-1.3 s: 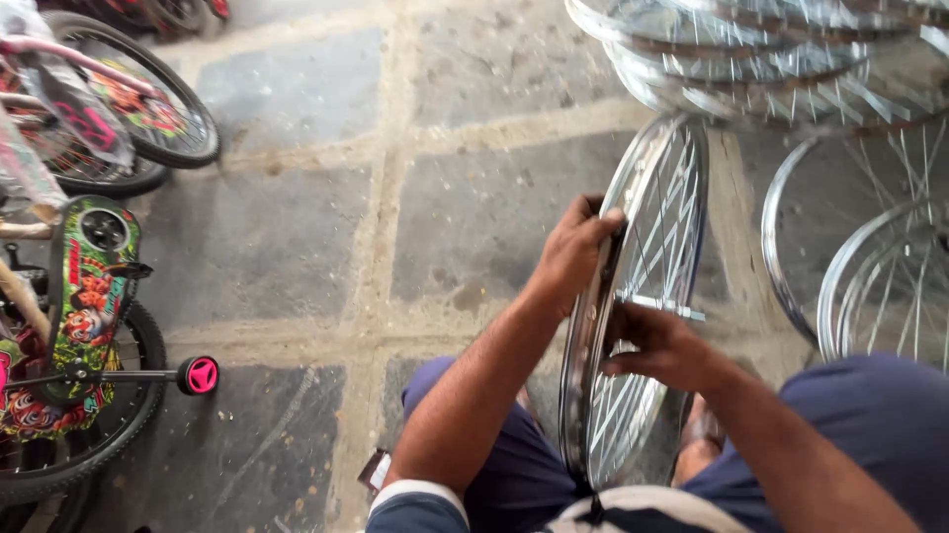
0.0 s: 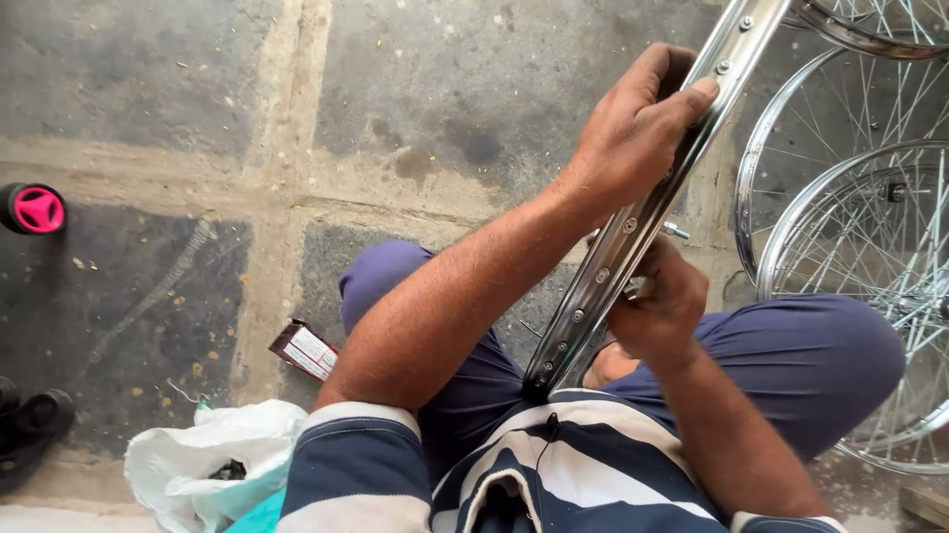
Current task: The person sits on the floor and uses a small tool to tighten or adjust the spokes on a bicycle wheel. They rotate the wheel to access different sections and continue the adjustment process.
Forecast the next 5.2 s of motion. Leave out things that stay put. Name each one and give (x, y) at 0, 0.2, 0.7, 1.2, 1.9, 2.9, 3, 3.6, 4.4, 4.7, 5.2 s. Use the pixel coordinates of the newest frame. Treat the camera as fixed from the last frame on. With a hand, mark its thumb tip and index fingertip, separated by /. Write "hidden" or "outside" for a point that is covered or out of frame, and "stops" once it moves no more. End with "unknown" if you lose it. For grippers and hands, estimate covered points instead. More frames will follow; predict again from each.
chrome spoked bicycle wheel: (652, 192) (631, 201) (647, 217) (657, 212) (642, 208) (651, 223) (650, 218) (636, 210) (647, 201) (646, 197) (625, 197)
small metal spoke wrench: (635, 287) (618, 281) (630, 314) (625, 276) hidden hidden (635, 285) hidden hidden (640, 285) (633, 297)
left hand: (697, 90)/(695, 83) (689, 62)/(678, 31) (664, 100)/(671, 88) (673, 116)/(681, 103) (689, 108)/(695, 98) (688, 116)/(691, 106) (690, 113)/(691, 103) (688, 103)/(689, 91) (703, 109)/(700, 81) (701, 104)/(698, 74) (673, 74)/(674, 72)
right hand: (603, 277)/(623, 260) (605, 303)/(600, 271) (601, 321)/(610, 305) (616, 293)/(611, 272) (617, 300)/(625, 249) (617, 280)/(618, 245) (615, 288)/(620, 265) (613, 289)/(597, 247) (634, 296)/(613, 258) (608, 281)/(625, 249) (626, 295)/(626, 272)

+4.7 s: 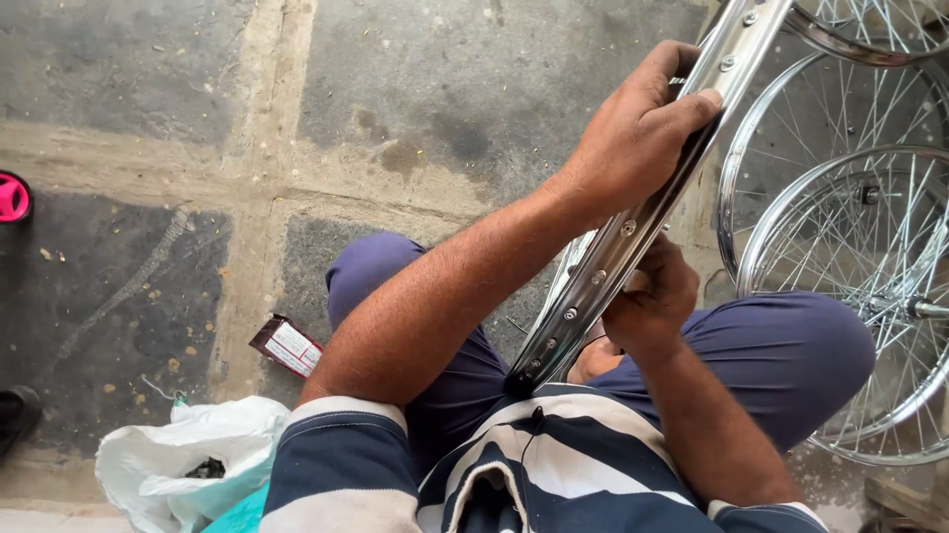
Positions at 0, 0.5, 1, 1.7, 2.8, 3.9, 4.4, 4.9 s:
chrome spoked bicycle wheel: (645, 192) (623, 192) (626, 191) (632, 190) (632, 206) (640, 193) (640, 195) (627, 194)
left hand: (706, 100)/(702, 70) (679, 69)/(678, 67) (658, 60)/(669, 82) (661, 61)/(668, 93) (683, 74)/(687, 98) (697, 96)/(690, 86) (690, 98)/(685, 92) (676, 94)/(671, 90)
right hand: (602, 277)/(620, 245) (621, 291)/(621, 268) (610, 289)/(602, 260) (579, 301)/(578, 261) (591, 302)/(582, 266) (623, 258)/(632, 220) (646, 240)/(635, 222) (607, 259)/(602, 214)

